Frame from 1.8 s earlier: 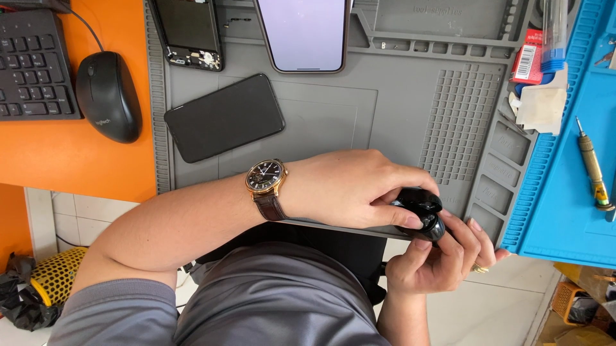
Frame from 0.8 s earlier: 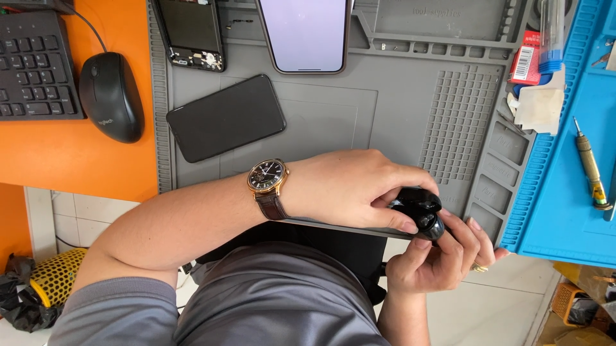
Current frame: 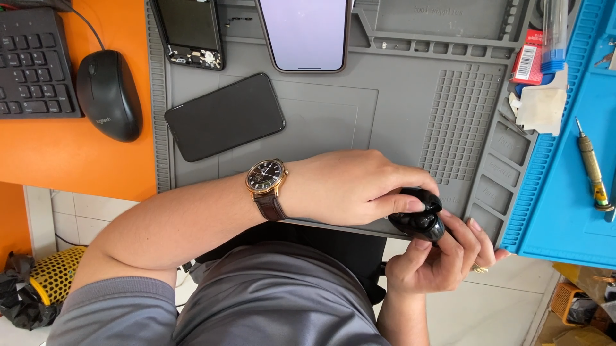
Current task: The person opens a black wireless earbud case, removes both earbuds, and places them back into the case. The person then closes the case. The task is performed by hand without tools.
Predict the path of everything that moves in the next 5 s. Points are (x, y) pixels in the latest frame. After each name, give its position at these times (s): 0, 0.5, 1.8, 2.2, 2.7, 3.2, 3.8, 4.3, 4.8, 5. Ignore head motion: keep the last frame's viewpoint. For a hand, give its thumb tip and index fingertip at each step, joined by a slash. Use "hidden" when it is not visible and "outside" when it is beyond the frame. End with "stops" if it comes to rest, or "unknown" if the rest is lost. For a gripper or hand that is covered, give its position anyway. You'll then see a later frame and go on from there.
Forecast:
black earbud charging case: (419, 214) (418, 215) (451, 211) (452, 247) (441, 240) (456, 211) (455, 222) (447, 228) stops
black wireless earbud: (427, 220) (427, 220) hidden hidden hidden hidden hidden (461, 231) stops
left hand: (418, 204)/(428, 205) (416, 205)/(426, 206) (442, 297)/(449, 287) outside outside outside (432, 243)/(471, 218) (421, 239)/(466, 209) (422, 237)/(468, 209) (417, 234)/(466, 208)
right hand: (429, 236)/(427, 230) (428, 237)/(426, 231) (459, 240)/(455, 226) (462, 267)/(454, 260) (448, 260)/(444, 247) (462, 241)/(465, 234) (461, 246)/(460, 241) (450, 256)/(448, 250) (443, 250)/(442, 252) (443, 251)/(445, 251)

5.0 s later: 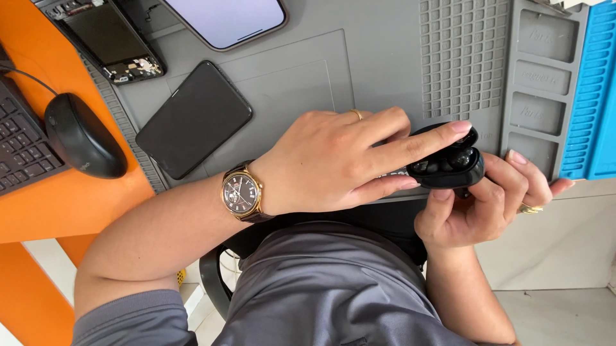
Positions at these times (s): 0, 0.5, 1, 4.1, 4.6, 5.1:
black earbud charging case: (446, 159) (450, 157) (450, 163) (423, 149) (424, 148) (435, 166)
left hand: (411, 177)/(453, 134) (414, 180)/(451, 125) (412, 192)/(433, 156) (405, 170)/(399, 163) (405, 171)/(400, 164) (393, 182)/(399, 170)
right hand: (450, 187)/(457, 184) (456, 193)/(459, 190) (455, 198)/(458, 191) unknown

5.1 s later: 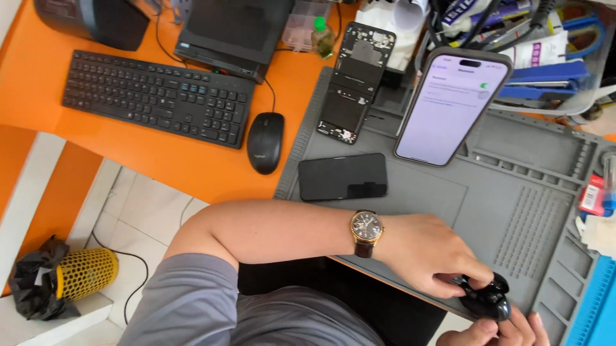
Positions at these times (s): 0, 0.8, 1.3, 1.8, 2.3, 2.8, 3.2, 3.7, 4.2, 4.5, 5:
left hand: (457, 290)/(464, 284) (455, 286)/(462, 280) (454, 286)/(460, 275) (454, 288)/(461, 274) (457, 281)/(468, 272) (453, 278)/(489, 283) (452, 292)/(497, 288) (460, 295)/(483, 286) (457, 296)/(473, 295) (458, 301)/(477, 295) (451, 266)/(488, 291)
right hand: (498, 329)/(494, 314) (492, 318)/(482, 311) (489, 317)/(477, 312) (491, 317)/(482, 308) (490, 316)/(478, 314) (488, 319)/(475, 316) stops

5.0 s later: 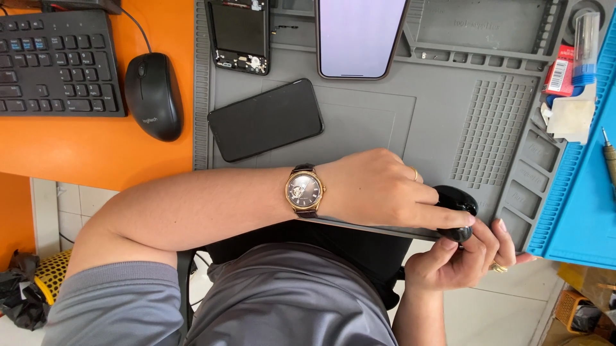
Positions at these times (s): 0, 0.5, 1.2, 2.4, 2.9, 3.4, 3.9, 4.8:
black earbud charging case: (454, 213) (446, 218) (447, 220) (450, 219) (450, 218) (450, 217) (450, 217) (445, 228)
left hand: (415, 197)/(456, 217) (426, 202)/(441, 223) (431, 202)/(437, 222) (437, 221)/(445, 209) (419, 212)/(434, 208) (421, 217)/(439, 213) (440, 224)/(452, 215) (449, 231)/(453, 236)
right hand: (456, 240)/(448, 235) (454, 241)/(447, 235) (455, 242)/(444, 235) (456, 241)/(447, 236) (456, 241)/(447, 235) (456, 241)/(447, 235) (455, 241)/(446, 236) (459, 254)/(444, 244)

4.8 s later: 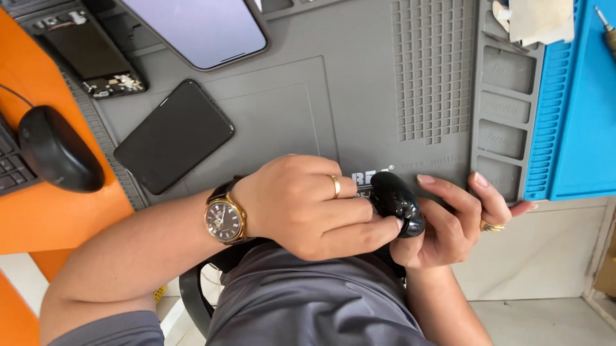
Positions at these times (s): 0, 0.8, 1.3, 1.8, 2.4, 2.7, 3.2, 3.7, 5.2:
black earbud charging case: (397, 204) (399, 200) (396, 199) (396, 187) (402, 178) (401, 179) (403, 179) (401, 180) (405, 181)
black wireless earbud: hidden hidden hidden hidden (361, 201) (364, 193) (365, 178) (371, 168) (374, 177)
black wireless earbud: (407, 211) (405, 212) (404, 212) (403, 200) (408, 186) (408, 187) (409, 187) (407, 188) hidden
left hand: (379, 221)/(392, 221) (396, 229)/(409, 196) (378, 230)/(382, 205) (385, 221)/(384, 195) (354, 217)/(349, 188) (362, 207)/(374, 164) (363, 197)/(366, 166) (367, 182)/(378, 159) (372, 182)/(380, 166)
right hand: (427, 225)/(415, 212) (419, 226)/(417, 214) (423, 214)/(417, 200) (418, 203)/(406, 204) (411, 205)/(407, 201) stops

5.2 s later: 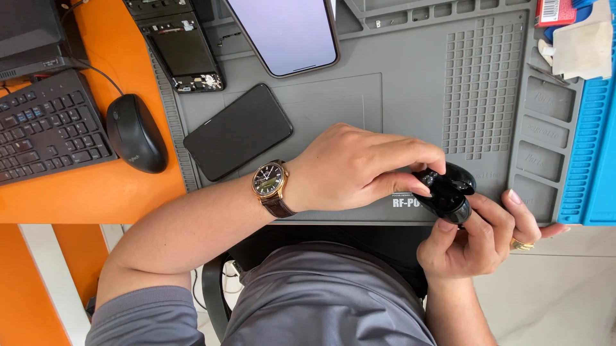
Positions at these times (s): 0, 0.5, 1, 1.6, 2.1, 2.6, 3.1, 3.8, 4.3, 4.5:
black earbud charging case: (448, 192) (455, 191) (454, 189) (450, 181) (451, 178) (450, 182) (451, 182) (449, 189) (458, 188) (455, 190)
black wireless earbud: (427, 178) (426, 186) (426, 183) (391, 97) (378, 105) (417, 156) (412, 155) (406, 162) (412, 176) (415, 182)
left hand: (425, 183)/(435, 169) (426, 194)/(433, 176) (427, 192)/(432, 175) (373, 98)/(399, 90) (357, 101)/(393, 102) (413, 170)/(418, 143) (410, 161)/(419, 148) (407, 183)/(415, 180) (432, 198)/(423, 185) (430, 197)/(435, 179)
right hand: (452, 218)/(450, 212) (452, 218)/(451, 214) (453, 219)/(453, 216) (438, 205)/(442, 171) (416, 171)/(442, 171) (419, 172)/(442, 177) (424, 181)/(443, 175) (426, 175)/(447, 189) (443, 184)/(459, 201) (437, 188)/(456, 211)

